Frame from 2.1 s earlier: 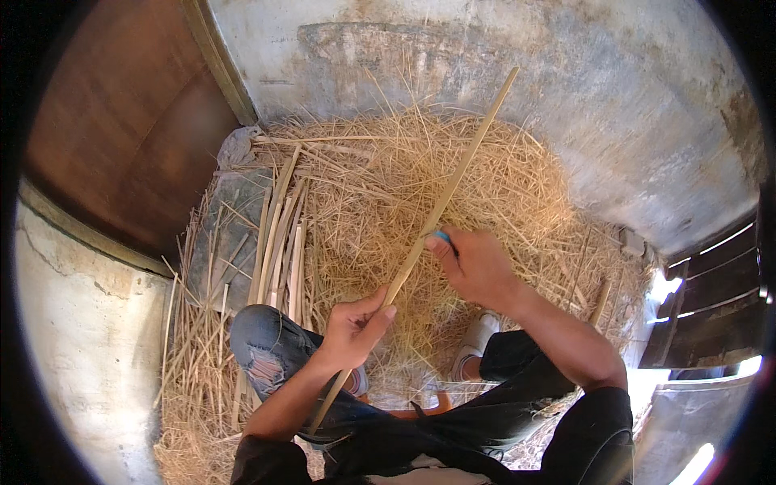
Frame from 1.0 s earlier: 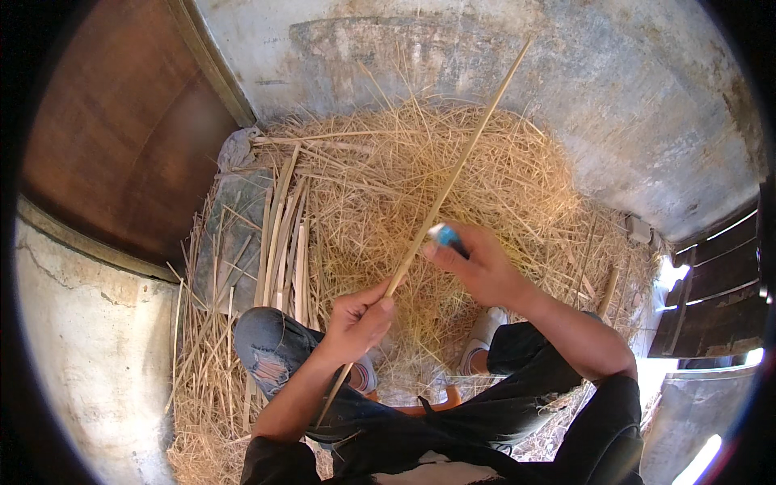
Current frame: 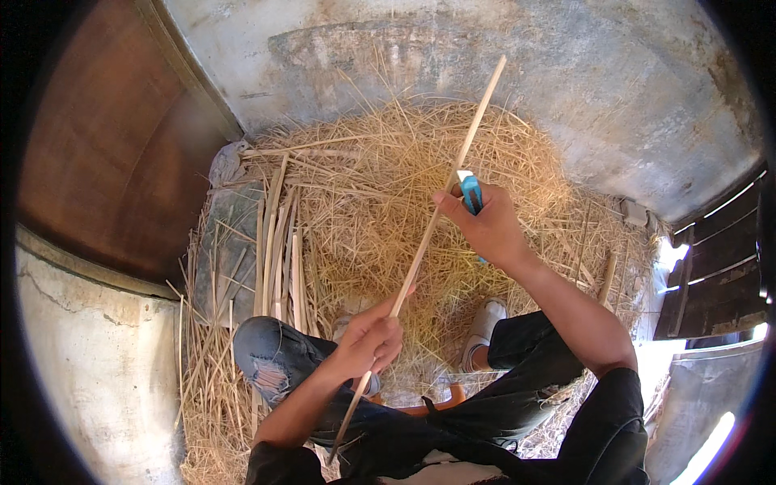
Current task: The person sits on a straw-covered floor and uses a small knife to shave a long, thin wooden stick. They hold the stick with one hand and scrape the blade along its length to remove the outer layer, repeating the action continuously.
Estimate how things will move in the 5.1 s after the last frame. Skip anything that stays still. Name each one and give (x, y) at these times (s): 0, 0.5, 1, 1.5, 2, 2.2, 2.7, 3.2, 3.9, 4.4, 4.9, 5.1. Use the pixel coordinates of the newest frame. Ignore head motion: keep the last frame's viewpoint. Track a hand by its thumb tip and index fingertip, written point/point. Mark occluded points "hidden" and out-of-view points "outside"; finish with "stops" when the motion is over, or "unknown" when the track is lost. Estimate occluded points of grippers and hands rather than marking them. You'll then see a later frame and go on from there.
long thin bamboo stick: (418, 257) (405, 266) (402, 255) (398, 250) (400, 255) (397, 259) (398, 260) (403, 259) (386, 248) (383, 263) (394, 263) (426, 282)
blue utility knife: (472, 198) (426, 250) (430, 225) (406, 266) (404, 282) (406, 280) (403, 287) (407, 293) (450, 223) (391, 290) (398, 281) (522, 133)
left hand: (395, 322)/(410, 287) (389, 318)/(400, 283) (385, 314)/(396, 278) (385, 313)/(392, 272) (388, 315)/(392, 273) (389, 314)/(392, 273) (399, 326)/(394, 274) (402, 332)/(394, 272) (366, 294)/(390, 273) (368, 298)/(392, 272) (373, 314)/(394, 286) (389, 333)/(411, 306)
right hand: (445, 194)/(454, 211) (420, 240)/(444, 247) (410, 248)/(428, 252) (397, 272)/(413, 275) (387, 292)/(412, 298) (386, 290)/(412, 297) (385, 300)/(405, 302) (385, 311)/(420, 319) (439, 234)/(461, 240) (389, 294)/(405, 280) (401, 274)/(412, 264) (509, 144)/(511, 162)

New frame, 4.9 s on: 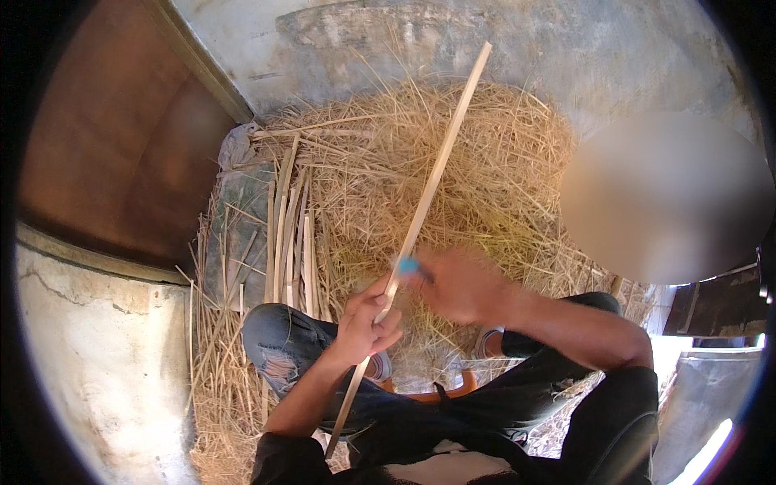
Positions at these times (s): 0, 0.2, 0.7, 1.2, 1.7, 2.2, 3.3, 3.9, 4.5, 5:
long thin bamboo stick: (407, 249) (441, 268) (469, 268) (413, 267) (411, 273) (438, 273) (404, 276) (433, 264) (449, 255) (429, 253)
blue utility knife: (411, 267) (539, 116) (568, 123) (442, 230) (441, 226) (584, 124) (460, 178) (513, 160) (534, 134) (486, 164)
left hand: (385, 301)/(407, 272) (402, 321)/(425, 293) (425, 323)/(446, 292) (406, 299)/(414, 266) (399, 306)/(408, 274) (406, 321)/(423, 292) (395, 311)/(394, 280) (414, 318)/(419, 281) (415, 325)/(418, 289) (406, 320)/(408, 285)
right hand: (415, 260)/(426, 250) (526, 126)/(527, 145) (558, 110)/(557, 138) (429, 242)/(445, 233) (438, 230)/(451, 229) (579, 113)/(571, 138) (460, 192)/(463, 190) (494, 144)/(487, 165) (540, 129)/(537, 138) (498, 155)/(497, 160)

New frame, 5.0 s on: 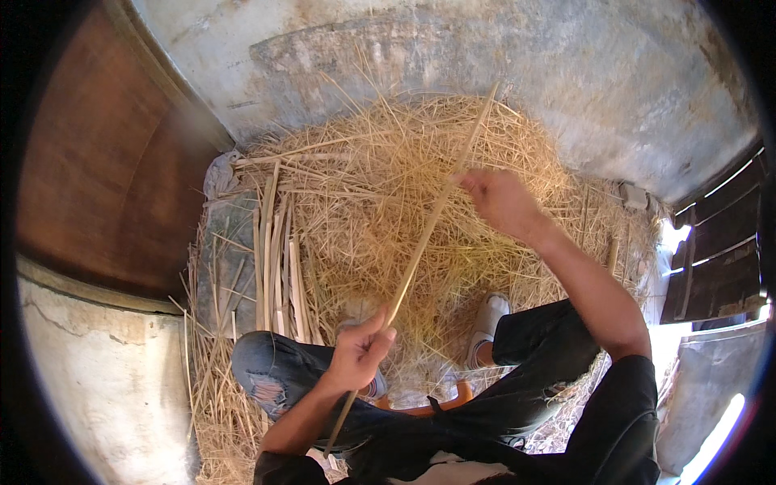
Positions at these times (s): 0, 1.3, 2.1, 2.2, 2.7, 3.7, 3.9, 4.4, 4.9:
long thin bamboo stick: (410, 270) (378, 269) (371, 259) (378, 255) (373, 239) (391, 258) (384, 255) stops
blue utility knife: (462, 178) (395, 237) (377, 275) (373, 282) (360, 309) (416, 233) (393, 271) (380, 306) (382, 299)
left hand: (391, 337)/(392, 303) (375, 323)/(373, 290) (369, 319)/(365, 283) (373, 319)/(369, 283) (363, 318)/(359, 282) (375, 314)/(392, 289) (368, 312)/(382, 287) (362, 320)/(377, 287) (369, 329)/(374, 288)
right hand: (472, 168)/(473, 173) (409, 223)/(410, 222) (390, 234)/(392, 232) (395, 221)/(398, 220) (366, 296)/(378, 298) (393, 254)/(417, 251) (391, 288)/(403, 271) (378, 318)/(384, 290) (383, 300)/(392, 284)

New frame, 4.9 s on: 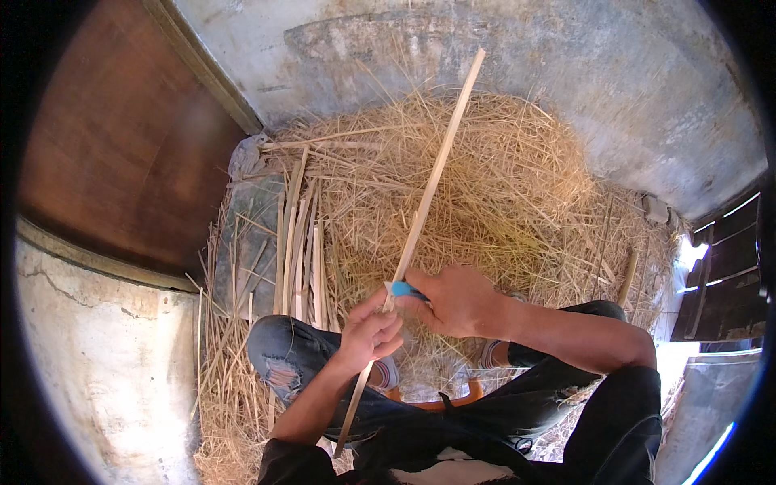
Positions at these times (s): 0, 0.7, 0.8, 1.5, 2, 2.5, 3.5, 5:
long thin bamboo stick: (407, 251) (439, 263) (444, 268) (456, 254) (418, 265) (403, 275) (443, 274) (410, 254)
blue utility knife: (406, 290) (523, 142) (544, 129) (558, 167) (436, 249) (409, 299) (590, 161) (413, 297)
left hand: (390, 319)/(398, 278) (406, 340)/(418, 295) (407, 344)/(420, 301) (413, 339)/(433, 300) (402, 309)/(418, 285) (392, 306)/(410, 289) (404, 339)/(428, 318) (398, 308)/(412, 293)
right hand: (408, 291)/(417, 275) (514, 141)/(522, 155) (535, 126)/(541, 142) (550, 130)/(535, 145) (414, 267)/(432, 253) (410, 307)/(423, 294) (591, 127)/(578, 144) (409, 308)/(430, 298)

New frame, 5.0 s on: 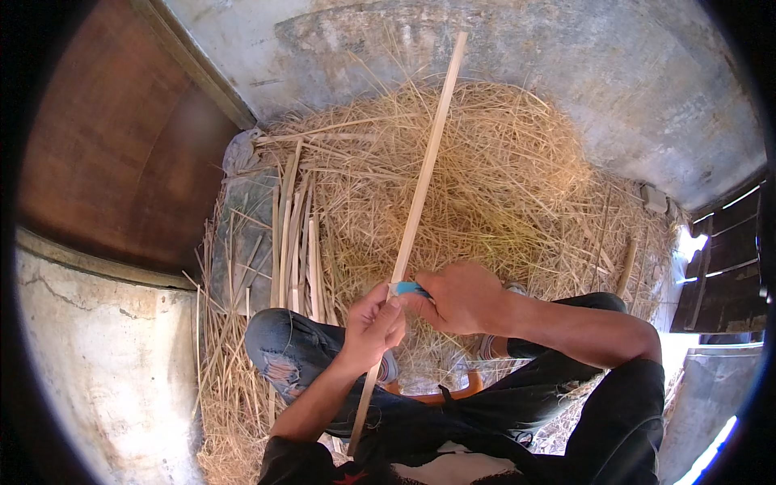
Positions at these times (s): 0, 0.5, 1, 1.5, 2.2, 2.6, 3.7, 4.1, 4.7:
long thin bamboo stick: (406, 244) (405, 248) (436, 260) (424, 256) (473, 267) (427, 284) (420, 296) (417, 287) (403, 291)
blue utility knife: (410, 289) (433, 217) (514, 129) (480, 165) (576, 137) (481, 192) (559, 150) (496, 176) (461, 201)
left hand: (395, 299)/(409, 284) (393, 307)/(403, 279) (408, 325)/(418, 293) (402, 323)/(410, 288) (418, 339)/(431, 310) (414, 316)/(425, 290) (407, 332)/(413, 303) (406, 321)/(412, 290) (400, 317)/(402, 288)
right hand: (406, 300)/(427, 289) (418, 241)/(440, 235) (498, 142)/(510, 166) (476, 165)/(494, 183) (557, 117)/(552, 132) (455, 211)/(470, 214) (549, 123)/(540, 151) (461, 190)/(468, 201) (450, 209)/(473, 215)

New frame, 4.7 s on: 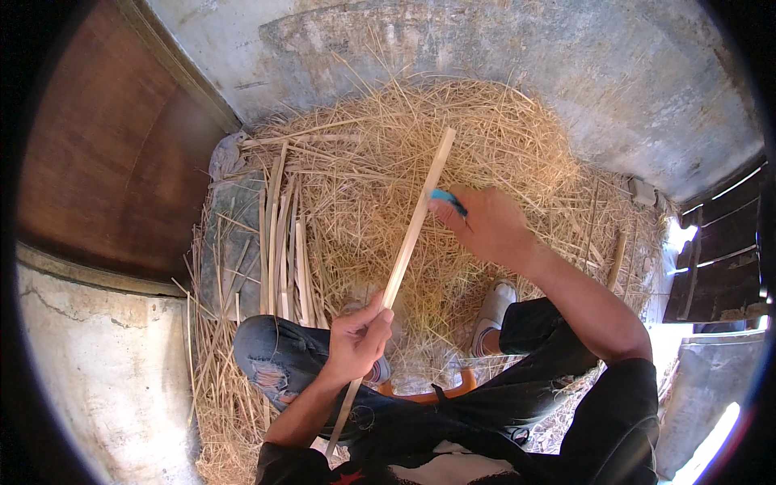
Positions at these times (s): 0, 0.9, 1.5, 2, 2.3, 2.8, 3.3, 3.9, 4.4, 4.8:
blue utility knife: (447, 199) (412, 278) (411, 256) (488, 171) (420, 244) (413, 257) (404, 275) (500, 142) stops
left hand: (390, 318)/(391, 288) (390, 310)/(391, 288) (387, 314)/(386, 292) (392, 314)/(394, 293) (390, 311)/(387, 289) (384, 307)/(377, 283) (385, 299)/(380, 275) (398, 316)/(396, 293) stops
right hand: (437, 207)/(460, 213) (412, 279)/(434, 270) (414, 252)/(432, 244) (471, 178)/(487, 185) (420, 253)/(444, 247) (407, 278)/(430, 263) (401, 274)/(422, 256) (477, 155)/(490, 175) (492, 144)/(495, 165) (492, 138)/(506, 162)

